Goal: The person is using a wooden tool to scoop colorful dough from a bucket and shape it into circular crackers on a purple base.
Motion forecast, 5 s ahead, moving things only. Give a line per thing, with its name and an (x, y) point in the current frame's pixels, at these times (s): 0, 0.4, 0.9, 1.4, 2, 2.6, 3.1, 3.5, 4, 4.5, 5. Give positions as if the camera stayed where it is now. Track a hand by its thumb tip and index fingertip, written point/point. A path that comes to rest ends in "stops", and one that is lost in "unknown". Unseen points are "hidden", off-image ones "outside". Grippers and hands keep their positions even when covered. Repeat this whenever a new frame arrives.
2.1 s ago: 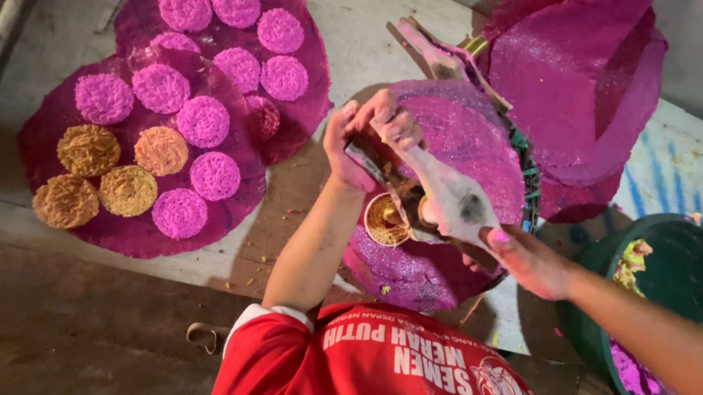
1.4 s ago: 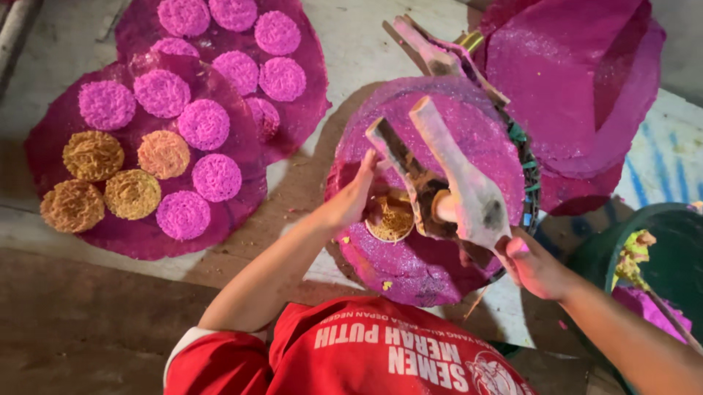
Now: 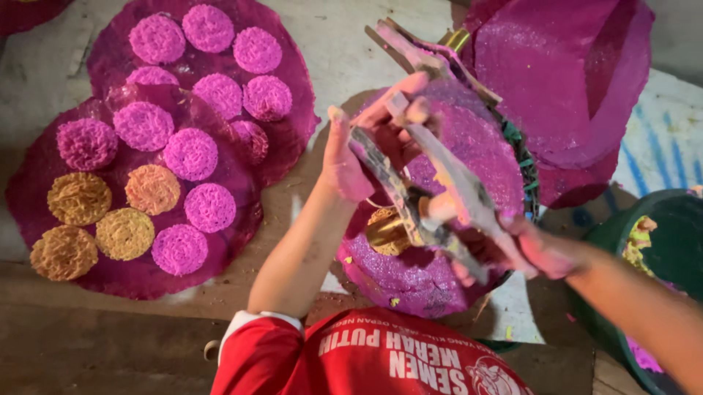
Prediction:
wooden dough press with brass barrel: (434, 203) (402, 157) (413, 146) (413, 158) (409, 145) (580, 200) (563, 186) (455, 133) (436, 126) (433, 127) (535, 178)
white ring mold: (385, 181) (384, 183) (384, 183) (384, 183) (384, 183) (390, 187) (416, 149) (416, 149) (415, 150) (415, 150) (427, 152)
left hand: (329, 107)/(408, 94) (293, 79)/(321, 89) (329, 77)/(346, 86) (330, 83)/(350, 94) (317, 52)/(364, 60) (376, 217)/(396, 152) (421, 151)/(417, 87) (386, 29)/(397, 54) (366, 53)/(371, 75) (363, 44)/(365, 68) (453, 208)/(482, 158)
right hand: (509, 213)/(455, 232) (461, 173)/(445, 205) (463, 164)/(451, 174) (458, 172)/(450, 196) (466, 182)/(444, 201) (637, 271)/(535, 233) (609, 260)/(519, 229) (501, 139)/(488, 180) (473, 137)/(492, 173) (464, 143)/(458, 149) (576, 243)/(556, 217)

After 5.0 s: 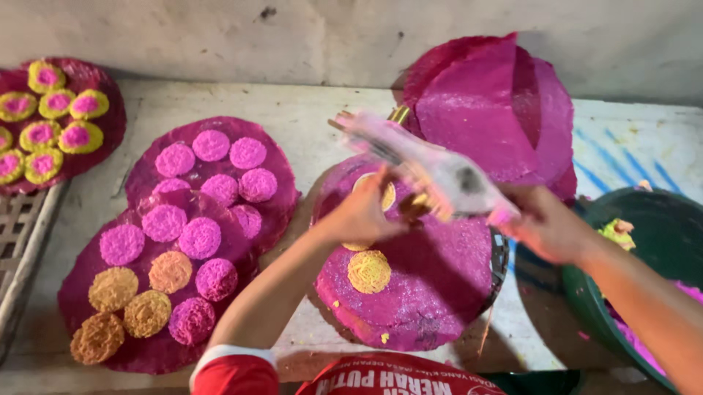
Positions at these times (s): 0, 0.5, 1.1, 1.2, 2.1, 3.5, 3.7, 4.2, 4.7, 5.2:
wooden dough press with brass barrel: (445, 181) outside (498, 334) (572, 340) (689, 316) (542, 212) (545, 213) (554, 203) (603, 254) (535, 271)
white ring mold: (375, 192) (394, 184) stops
wooden spatula with yellow dough: (670, 280) (670, 280) hidden hidden hidden (668, 241) (660, 234) (613, 267) outside (586, 301)
left hand: (399, 226)/(403, 179) outside/(470, 390) (461, 353)/(468, 350) (542, 370)/(557, 368) (681, 357)/(684, 339) (551, 255)/(567, 245) (561, 253)/(566, 245) (565, 245)/(577, 232) (620, 283)/(613, 241) (553, 310)/(547, 273)
right hand: (491, 220)/(479, 208) outside outside outside outside outside outside/(694, 232) (655, 292)/(636, 276) outside (684, 345)/(656, 318)

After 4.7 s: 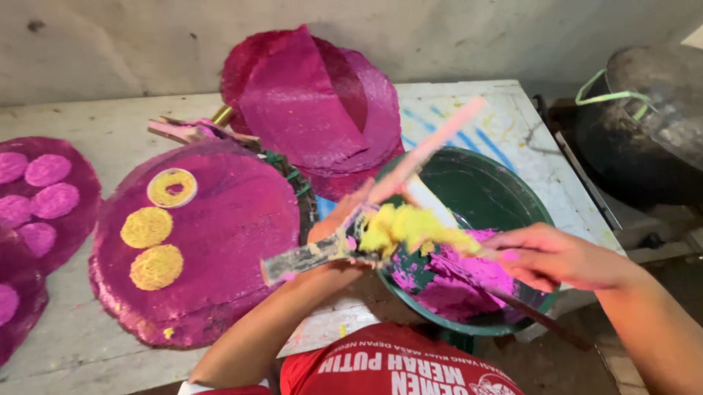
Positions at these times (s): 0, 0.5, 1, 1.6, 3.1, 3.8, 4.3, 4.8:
wooden dough press with brass barrel: (362, 219) (273, 246) (108, 292) (87, 263) (170, 183) (248, 267) (93, 353) (157, 221)
wooden spatula with yellow dough: (456, 241) (302, 267) (140, 307) (80, 289) (317, 227) (430, 256) stops
left hand: (379, 245)/(370, 206) (293, 282)/(286, 247) (139, 307)/(101, 257) (108, 277)/(82, 241) (184, 195)/(181, 183) (231, 309)/(247, 314) (143, 363)/(147, 341) outside/(11, 138)
right hand: (509, 264)/(479, 255) (360, 288)/(334, 266) (166, 324)/(166, 306) (103, 314)/(90, 298) (347, 263)/(338, 243) (258, 213)/(269, 166) (75, 374)/outside (206, 210)/(189, 261)

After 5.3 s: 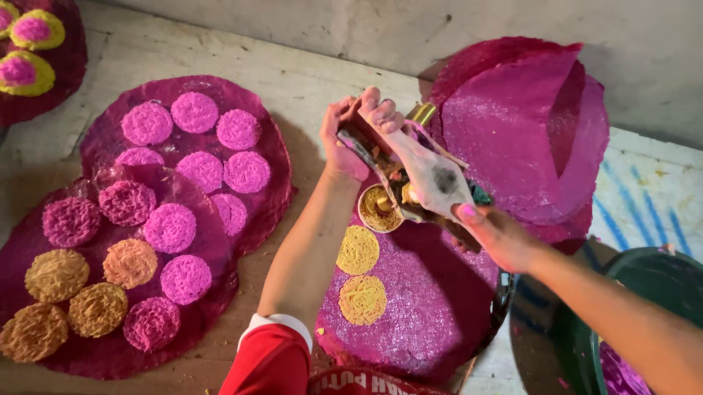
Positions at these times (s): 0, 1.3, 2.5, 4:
wooden dough press with brass barrel: (417, 176) (501, 215) (599, 326) (446, 306)
white ring mold: (381, 207) (383, 215) (432, 332) (417, 335)
left hand: (343, 100)/(361, 110) (373, 195)/(384, 183) (426, 367)/(426, 323) (367, 247)/(382, 257)
right hand: (462, 208)/(448, 234) (541, 277)/(469, 248) outside/(540, 327) (486, 322)/(517, 350)

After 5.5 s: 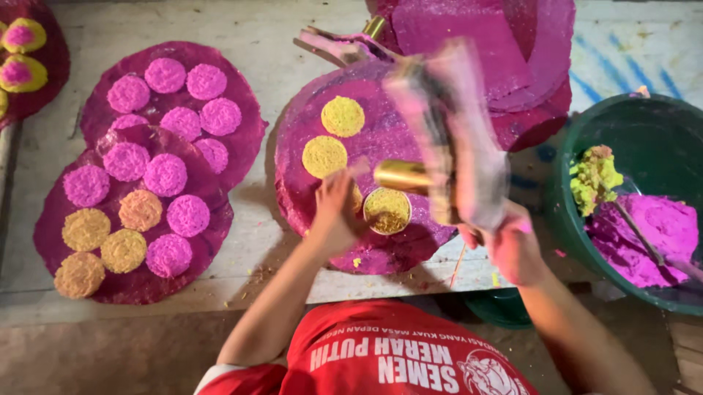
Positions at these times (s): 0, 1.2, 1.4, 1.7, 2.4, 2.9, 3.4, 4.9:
wooden dough press with brass barrel: (453, 159) (393, 363) (384, 378) (363, 293) (545, 163) (578, 153) (575, 145) (379, 201)
white ring mold: (387, 211) (398, 165) stops
wooden spatula with yellow dough: (632, 225) (632, 225) (632, 225) (632, 225) (598, 197) (616, 188) (581, 203) (408, 210)
left hand: (383, 214)/(372, 158) (385, 334)/(394, 325) (340, 367)/(361, 357) (312, 287)/(330, 268) (553, 204)/(550, 190) (579, 180)/(577, 174) (576, 174)/(577, 166) (400, 235)/(397, 184)
right hand: (527, 224)/(479, 233) outside/(456, 343) outside outside (626, 218)/(626, 219) (656, 205)/(654, 202) (602, 220)/(593, 217) (464, 238)/(453, 218)

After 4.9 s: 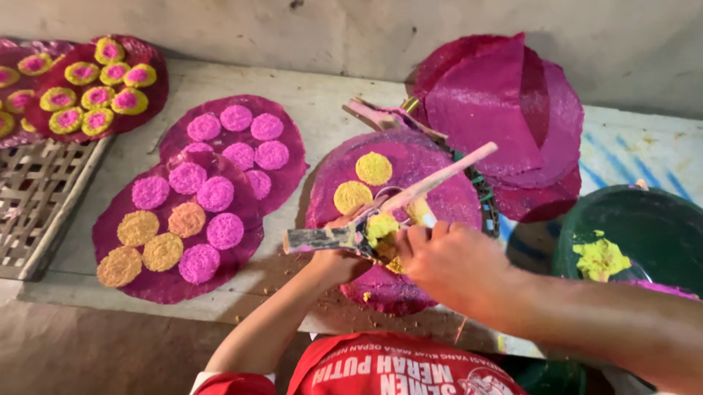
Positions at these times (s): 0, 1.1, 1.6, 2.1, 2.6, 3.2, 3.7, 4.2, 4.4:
wooden dough press with brass barrel: (368, 225) (343, 215) (330, 206) (306, 193) (366, 173) (390, 170) (521, 276) (388, 311) (377, 279)
wooden spatula with yellow dough: (393, 239) (365, 229) (355, 223) (355, 204) (407, 207) (622, 280) (631, 319) stops
left hand: (383, 257)/(384, 212) (359, 230)/(357, 187) (339, 222)/(324, 178) (324, 201)/(303, 179) (372, 179)/(357, 146) (398, 211)/(391, 188) (471, 318)/(490, 300) (392, 330)/(402, 308) (396, 319)/(402, 301)
right hand: (435, 262)/(428, 244) (401, 245)/(389, 222) (419, 245)/(396, 217) (386, 236)/(372, 201) (435, 244)/(429, 218) (660, 308)/(653, 305) (627, 265)/(623, 190) (434, 344)/(412, 299) (425, 306)/(401, 231)

